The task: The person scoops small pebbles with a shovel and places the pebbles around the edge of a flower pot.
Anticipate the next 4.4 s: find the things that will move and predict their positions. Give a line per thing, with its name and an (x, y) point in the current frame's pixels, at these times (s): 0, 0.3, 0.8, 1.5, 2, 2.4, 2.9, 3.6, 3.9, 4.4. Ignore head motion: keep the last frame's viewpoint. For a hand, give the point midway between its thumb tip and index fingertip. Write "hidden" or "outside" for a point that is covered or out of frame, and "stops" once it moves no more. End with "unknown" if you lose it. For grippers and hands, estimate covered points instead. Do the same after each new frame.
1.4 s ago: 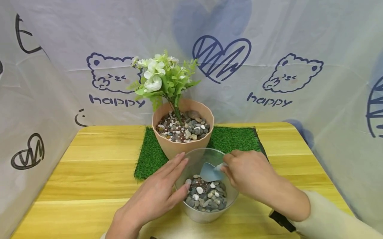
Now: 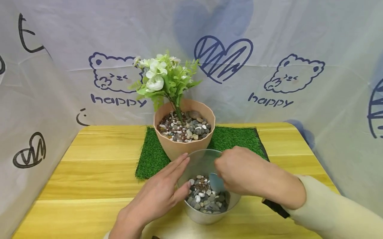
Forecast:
small light blue shovel: (217, 181) (221, 184) (216, 190) (216, 189) (221, 184) (226, 178) (236, 136) (222, 116) (221, 114) (220, 110)
right hand: (225, 174) (225, 174) (217, 177) (227, 170) (236, 163) (244, 157) (257, 124) (237, 105) (237, 103) (235, 99)

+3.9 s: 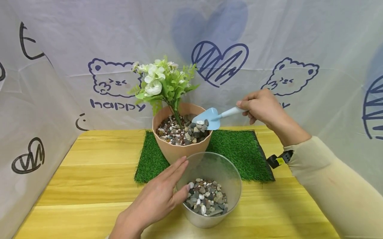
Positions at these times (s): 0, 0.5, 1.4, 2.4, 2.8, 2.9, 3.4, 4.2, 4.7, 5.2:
small light blue shovel: (219, 117) (218, 112) (228, 142) (214, 180) (213, 180) (213, 180) (209, 186) (211, 194) (210, 196) (208, 197)
right hand: (234, 106) (232, 102) (246, 130) (219, 173) (218, 172) (218, 172) (213, 174) (216, 178) (215, 181) (212, 183)

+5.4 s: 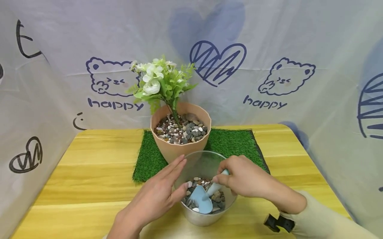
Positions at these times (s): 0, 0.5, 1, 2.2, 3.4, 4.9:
small light blue shovel: (207, 195) (211, 189) (212, 185) (230, 167) (228, 117) (225, 121)
right hand: (212, 179) (221, 172) (224, 168) (250, 149) (242, 104) (239, 111)

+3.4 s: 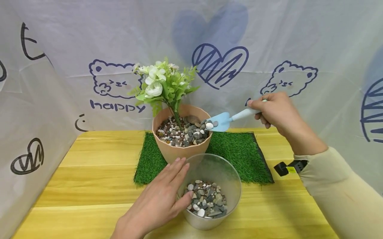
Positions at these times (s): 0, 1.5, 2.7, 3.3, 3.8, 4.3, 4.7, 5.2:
small light blue shovel: (230, 119) (227, 123) (207, 182) (206, 188) (207, 193) (213, 194) (217, 192) (220, 191)
right hand: (244, 107) (242, 113) (211, 175) (211, 176) (212, 179) (223, 174) (231, 170) (235, 168)

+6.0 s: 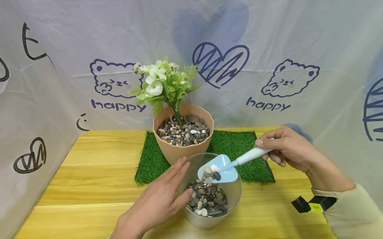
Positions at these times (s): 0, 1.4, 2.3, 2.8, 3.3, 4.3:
small light blue shovel: (232, 165) (221, 121) (226, 126) (220, 173) (212, 185) (217, 190)
right hand: (251, 146) (236, 113) (243, 117) (224, 164) (219, 178) (216, 174)

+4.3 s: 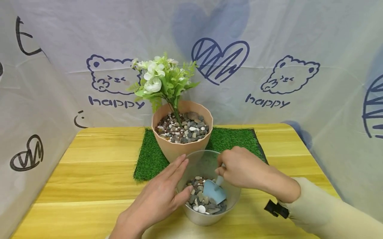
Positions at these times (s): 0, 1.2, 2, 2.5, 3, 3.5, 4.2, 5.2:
small light blue shovel: (217, 187) (210, 189) (218, 183) (225, 179) (234, 160) (222, 116) (219, 111) (223, 106)
right hand: (216, 171) (217, 169) (234, 161) (242, 157) (252, 140) (239, 107) (234, 104) (234, 103)

